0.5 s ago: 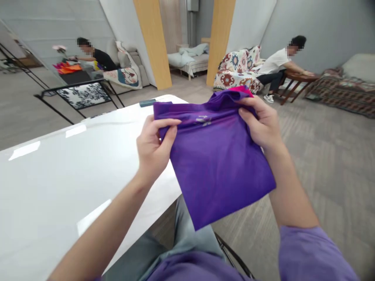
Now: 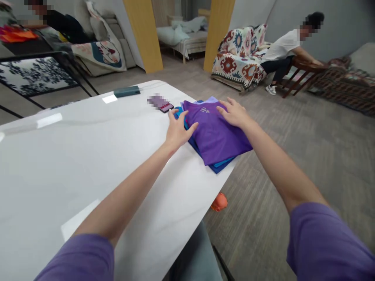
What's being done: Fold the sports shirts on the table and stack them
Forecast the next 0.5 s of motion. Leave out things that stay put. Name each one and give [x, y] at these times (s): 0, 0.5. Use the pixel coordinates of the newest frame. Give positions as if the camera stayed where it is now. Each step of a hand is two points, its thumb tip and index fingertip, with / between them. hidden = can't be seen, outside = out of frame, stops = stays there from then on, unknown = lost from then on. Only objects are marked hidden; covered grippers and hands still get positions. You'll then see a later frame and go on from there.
left hand: [195, 126]/[188, 115] [209, 206]/[207, 203]
right hand: [215, 111]/[218, 103] [203, 110]/[205, 108]

